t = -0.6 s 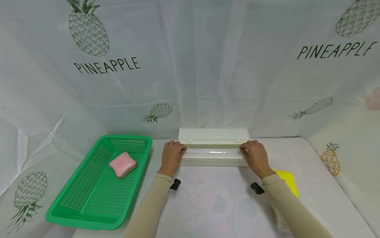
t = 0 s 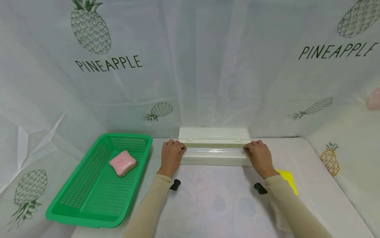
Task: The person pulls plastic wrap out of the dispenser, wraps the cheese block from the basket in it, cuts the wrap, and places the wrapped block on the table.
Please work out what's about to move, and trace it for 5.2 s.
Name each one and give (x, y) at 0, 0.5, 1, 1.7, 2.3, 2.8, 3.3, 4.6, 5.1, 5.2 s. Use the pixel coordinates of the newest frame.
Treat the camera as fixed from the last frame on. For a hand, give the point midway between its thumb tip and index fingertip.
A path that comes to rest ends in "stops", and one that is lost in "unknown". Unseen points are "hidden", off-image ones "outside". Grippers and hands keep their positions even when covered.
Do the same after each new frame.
clear plastic wrap sheet: (214, 150) (215, 150) (216, 150) (216, 147) (216, 144) (217, 142) (218, 139) (219, 131) (220, 127) (219, 126)
left hand: (186, 151) (185, 150) (184, 149) (182, 145) (179, 139) (178, 134) (177, 128) (173, 112) (172, 106) (172, 104)
right hand: (248, 151) (251, 151) (253, 150) (256, 147) (260, 140) (264, 135) (268, 130) (277, 113) (280, 104) (281, 103)

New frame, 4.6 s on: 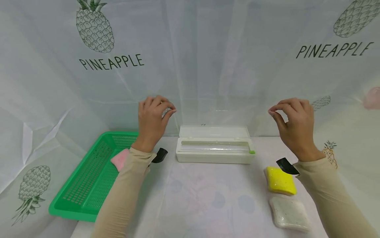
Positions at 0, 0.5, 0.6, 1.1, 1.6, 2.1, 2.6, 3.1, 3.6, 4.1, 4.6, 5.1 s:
pink cheese block: (121, 160) (121, 160) (121, 160) (121, 160) (121, 160) (121, 160) (121, 160) (121, 160) (121, 160) (121, 160) (128, 158) (129, 158)
clear plastic wrap sheet: (219, 128) (220, 124) (219, 124) (219, 121) (220, 125) (219, 166) (214, 194) stops
left hand: (175, 110) (173, 103) (173, 102) (170, 96) (170, 105) (171, 182) (173, 231) outside (175, 236) (143, 170) (127, 158) (125, 160)
right hand: (276, 110) (279, 102) (279, 100) (280, 92) (283, 100) (285, 183) (259, 236) outside outside stops

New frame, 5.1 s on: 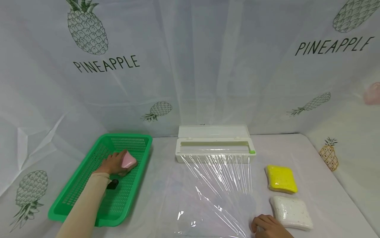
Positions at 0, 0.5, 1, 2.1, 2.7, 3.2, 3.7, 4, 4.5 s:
pink cheese block: (126, 161) (125, 157) (134, 150) (199, 186) (219, 205) (223, 211) (222, 209) (220, 209) (219, 207)
left hand: (124, 162) (122, 156) (132, 151) (200, 190) (221, 209) (227, 215) (228, 215) (214, 217) (191, 237)

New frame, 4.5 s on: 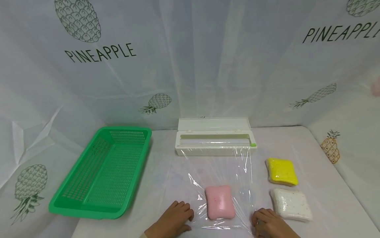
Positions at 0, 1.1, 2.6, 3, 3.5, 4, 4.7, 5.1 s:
pink cheese block: (220, 202) (220, 202) (219, 191) (219, 183) (218, 174) (216, 170) (215, 166) (215, 164)
clear plastic wrap sheet: (216, 188) (217, 184) (216, 176) (216, 172) (216, 168) (215, 167) (214, 165) (215, 163)
left hand: (191, 229) (193, 208) (217, 200) (216, 186) (217, 176) (217, 177) (214, 170) (213, 168)
right hand: outside (254, 209) (228, 193) (226, 187) (224, 182) (222, 175) (221, 168) (221, 165)

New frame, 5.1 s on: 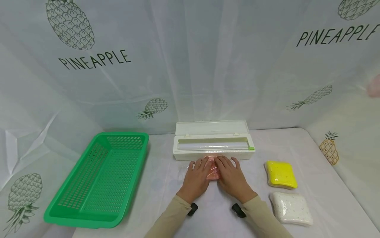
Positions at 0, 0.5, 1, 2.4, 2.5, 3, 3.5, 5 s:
pink cheese block: (213, 168) (213, 167) (213, 167) (220, 163) stops
left hand: (211, 172) (211, 171) (212, 173) (238, 153) (239, 151) (244, 148) (248, 147) (250, 147)
right hand: (219, 169) (219, 168) (219, 172) (252, 150) (252, 150) (252, 151) (252, 148) (248, 147)

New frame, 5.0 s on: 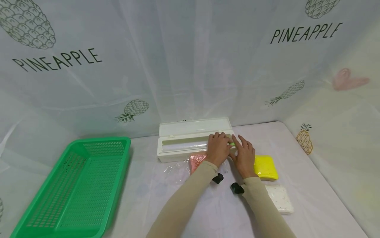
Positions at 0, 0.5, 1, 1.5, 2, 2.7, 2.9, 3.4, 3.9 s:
small green slide cutter: (232, 145) (228, 145) (226, 146) (214, 147) (199, 149) (193, 149) (181, 151) (177, 151) (167, 151)
left hand: (234, 145) (230, 146) (227, 147) (215, 148) (201, 150) (192, 150) (182, 152) (176, 153) (167, 153)

